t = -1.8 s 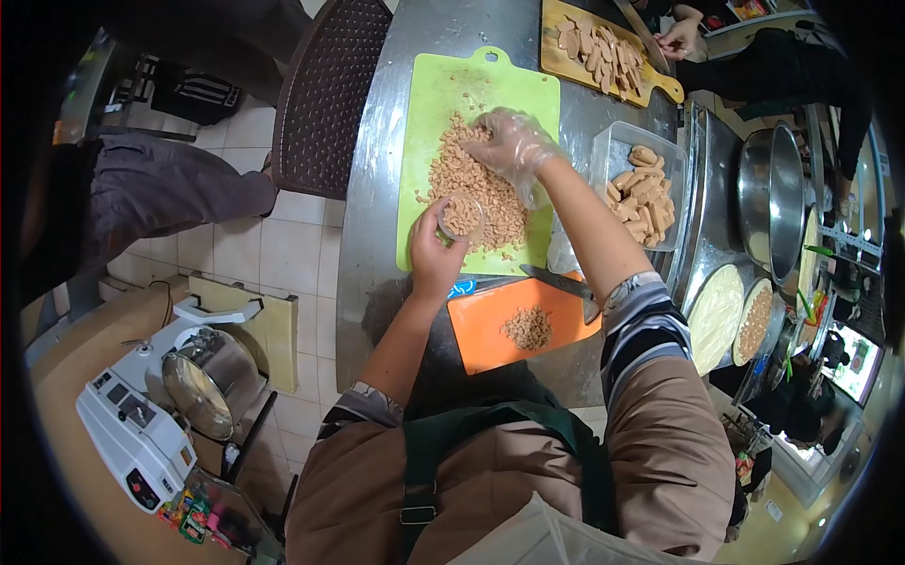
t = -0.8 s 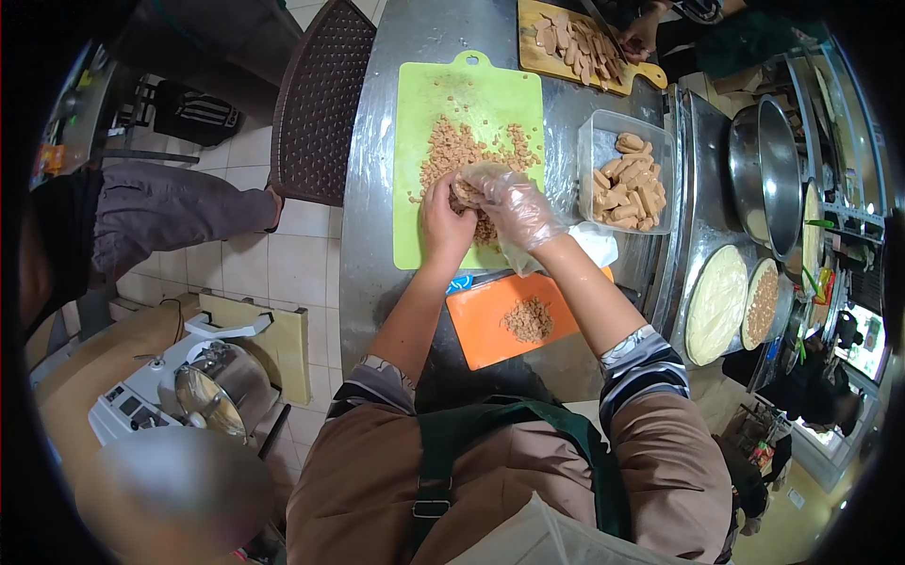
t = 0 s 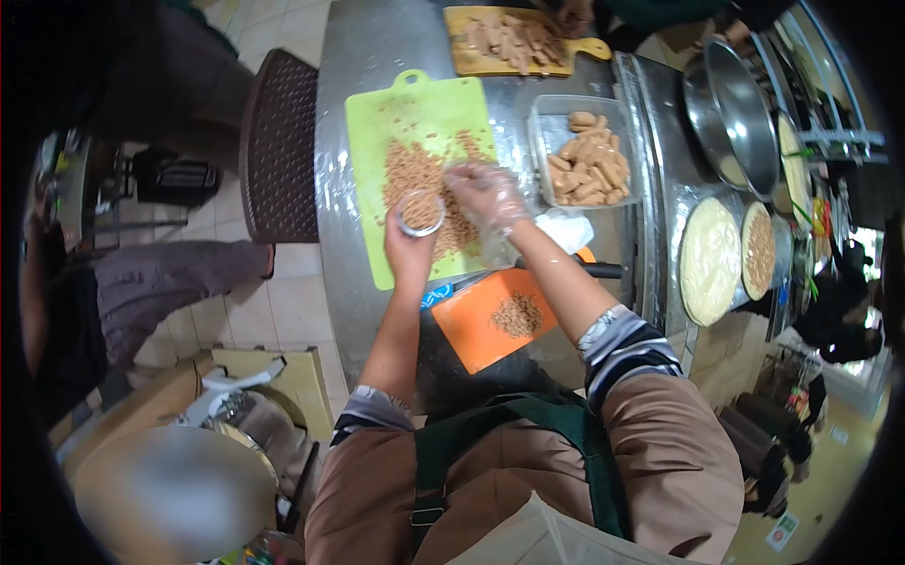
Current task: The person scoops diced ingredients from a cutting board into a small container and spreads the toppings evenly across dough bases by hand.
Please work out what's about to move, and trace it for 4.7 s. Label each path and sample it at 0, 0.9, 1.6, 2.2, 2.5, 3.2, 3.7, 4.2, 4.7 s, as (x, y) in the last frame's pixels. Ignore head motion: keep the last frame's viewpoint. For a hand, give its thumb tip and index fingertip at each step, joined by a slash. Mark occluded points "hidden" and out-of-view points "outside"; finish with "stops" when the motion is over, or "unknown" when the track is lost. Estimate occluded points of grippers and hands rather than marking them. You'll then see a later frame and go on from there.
small clear plastic cup: (420, 212) (637, 275) (708, 305) (705, 303) (722, 286) (710, 283) (675, 320) stops
left hand: (439, 222)/(410, 199) (641, 295)/(636, 267) (711, 317)/(705, 290) (706, 313)/(703, 292) (721, 301)/(723, 276) (711, 301)/(708, 271) (680, 334)/(673, 308) stops
right hand: (449, 184)/(451, 175) (720, 272)/(701, 258) (790, 338)/(793, 329) (761, 264)/(758, 263) (755, 256)/(747, 249) (746, 251)/(734, 243) (714, 245)/(704, 239) (723, 221)/(715, 214) (731, 214)/(727, 212)

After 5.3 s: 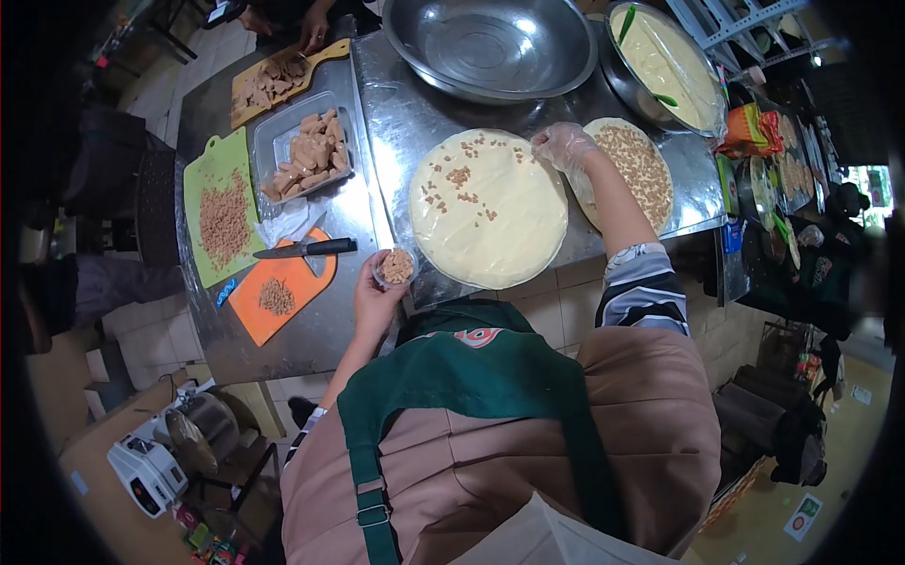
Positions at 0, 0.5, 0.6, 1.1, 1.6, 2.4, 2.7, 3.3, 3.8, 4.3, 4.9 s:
small clear plastic cup: (396, 267) (442, 228) (455, 222) (475, 220) (449, 237) (392, 259) (382, 267) (365, 282) (365, 286) (385, 275) (446, 247)
left hand: (408, 284)/(389, 253) (444, 247)/(437, 213) (452, 241)/(447, 207) (467, 235)/(481, 206) (448, 262)/(444, 221) (399, 283)/(386, 244) (390, 291)/(374, 252) (375, 303)/(358, 267) (376, 307)/(359, 271) (392, 296)/(376, 260) (448, 259)/(461, 231)
right hand: (537, 148)/(541, 146) (531, 185)/(527, 168) (517, 186)/(514, 175) (501, 209)/(485, 200) (539, 185)/(536, 179) (514, 172)/(515, 172) (487, 155)/(487, 156) (434, 164)/(434, 158) (442, 178)/(446, 174) (431, 216)/(427, 211) (471, 233)/(457, 232)

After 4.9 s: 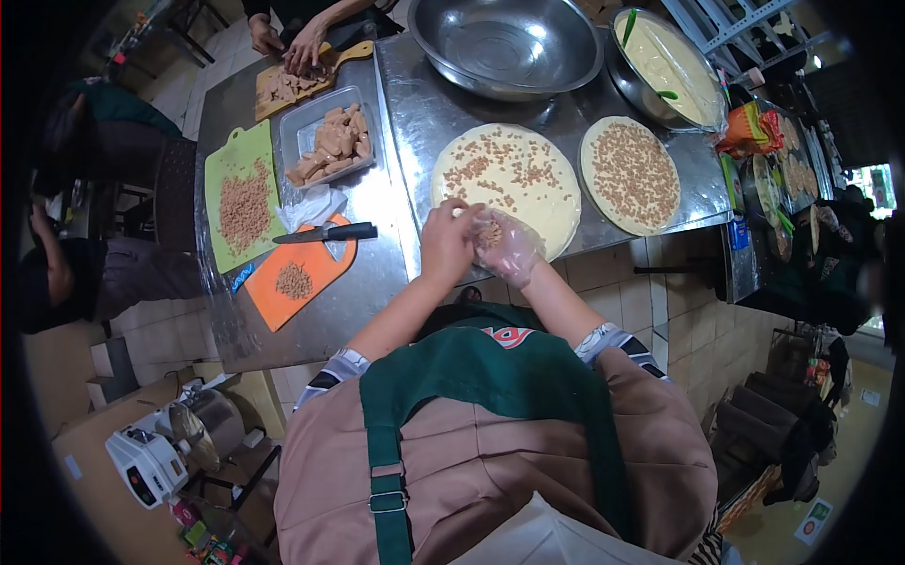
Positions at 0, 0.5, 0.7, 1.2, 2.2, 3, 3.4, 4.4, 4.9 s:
small clear plastic cup: (468, 223) (420, 263) (417, 265) (415, 261) (415, 264) (428, 258) (426, 258) (409, 265) (400, 269)
left hand: (470, 235)/(482, 207) (433, 280)/(420, 247) (432, 284)/(419, 249) (429, 280)/(414, 246) (426, 285)/(410, 252) (439, 276)/(427, 241) (438, 275)/(424, 242) (520, 246)/(545, 231) (414, 281)/(391, 251)
right hand: (491, 213)/(477, 212) (502, 175)/(506, 173) (480, 189)/(485, 189) (476, 219)/(474, 209) (518, 160)/(519, 159) (482, 200)/(483, 203) (505, 217)/(504, 216) (507, 236)/(502, 223) (547, 187)/(543, 176)

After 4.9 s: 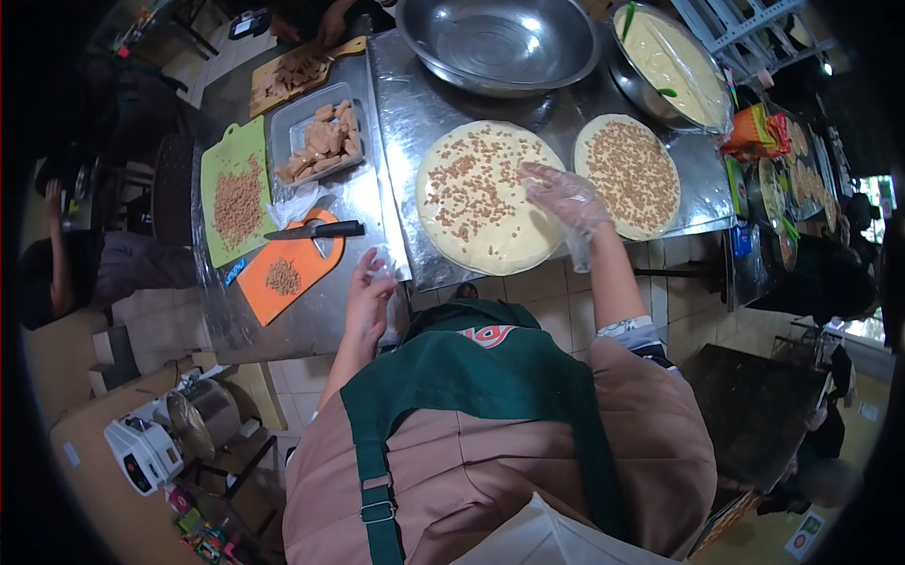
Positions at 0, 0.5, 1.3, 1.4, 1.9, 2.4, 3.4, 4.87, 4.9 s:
small clear plastic cup: (380, 270) (293, 298) (215, 279) (215, 275) (213, 223) (218, 201) (217, 207) stops
left hand: (393, 282)/(373, 252) (307, 302)/(287, 286) (223, 279)/(213, 272) (222, 276)/(213, 269) (219, 229)/(206, 217) (221, 210)/(212, 196) (223, 212)/(209, 204) (228, 218)/(215, 208) (228, 219)/(215, 209)
right hand: (533, 188)/(530, 176) (457, 173)/(462, 157) (231, 165)/(240, 156) (230, 173)/(242, 165) (225, 195)/(220, 184) (211, 199)/(211, 188) (232, 197)/(236, 187) (216, 189)/(220, 180) (217, 190)/(220, 181)

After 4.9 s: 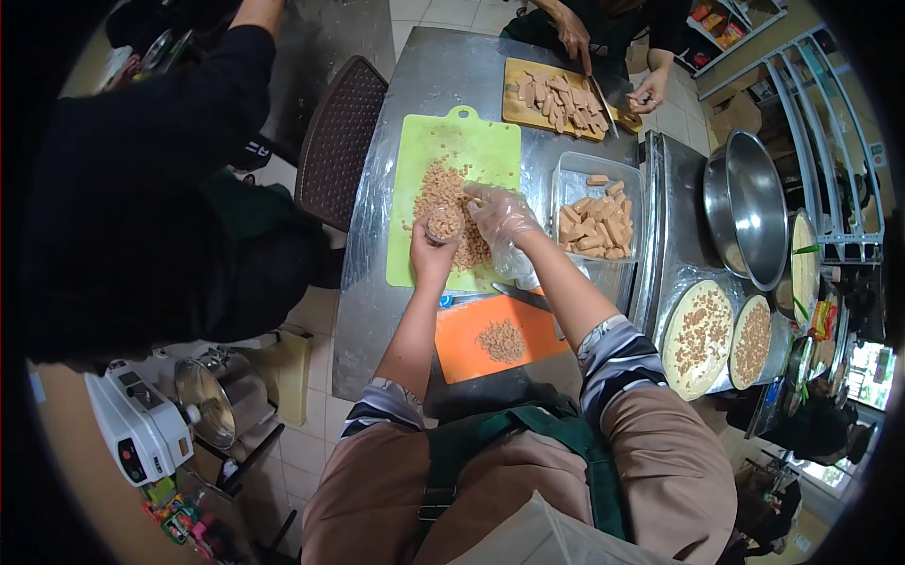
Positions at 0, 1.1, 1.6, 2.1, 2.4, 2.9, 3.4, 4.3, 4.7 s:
small clear plastic cup: (444, 223) (683, 351) (715, 359) (685, 375) (674, 382) (669, 383) (664, 384) stops
left hand: (457, 243)/(433, 215) (678, 370)/(681, 341) (712, 378)/(717, 351) (683, 394)/(685, 365) (673, 401)/(675, 371) (666, 404)/(668, 373) (661, 404)/(665, 374) stops
right hand: (473, 204)/(474, 190) (721, 338)/(712, 328) (744, 353)/(741, 349) (733, 366)/(728, 359) (732, 365)/(723, 360) (708, 375)/(705, 370) (693, 376)/(690, 372) (699, 386)/(699, 378) (687, 396)/(687, 394)

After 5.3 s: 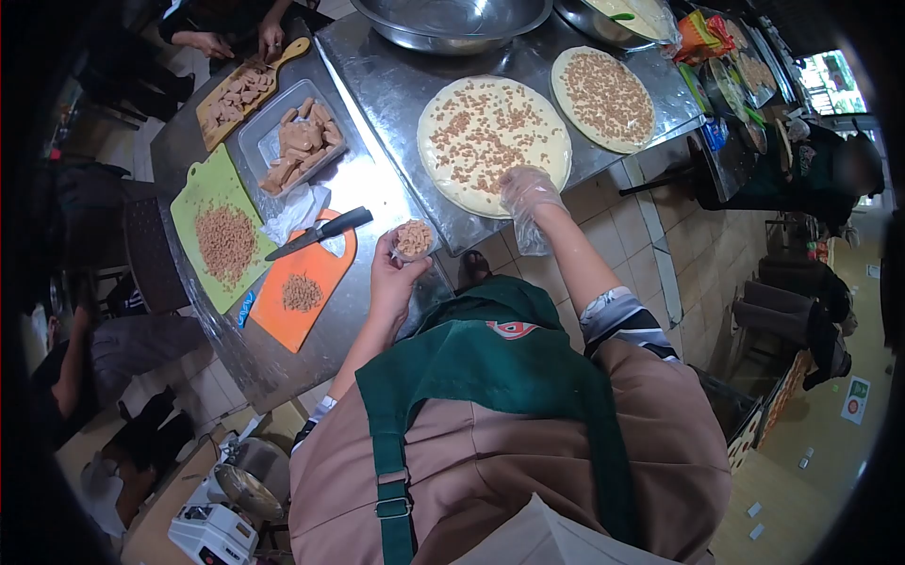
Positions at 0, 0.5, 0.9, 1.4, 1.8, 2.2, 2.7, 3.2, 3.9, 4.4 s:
small clear plastic cup: (413, 240) (499, 186) (532, 161) (479, 188) (467, 197) (460, 202) (451, 202) stops
left hand: (428, 263)/(408, 228) (504, 208)/(488, 176) (535, 178)/(530, 146) (495, 207)/(468, 178) (480, 216)/(455, 187) (471, 222)/(450, 191) (462, 223)/(442, 192) stops
right hand: (506, 189)/(507, 187) (538, 146)/(532, 138) (551, 139)/(530, 138) (547, 128)/(539, 124) (557, 148)/(552, 145) (556, 141)/(548, 139) (571, 169)/(563, 162) (555, 181)/(551, 178) (561, 178)/(558, 178) (567, 155)/(565, 149)

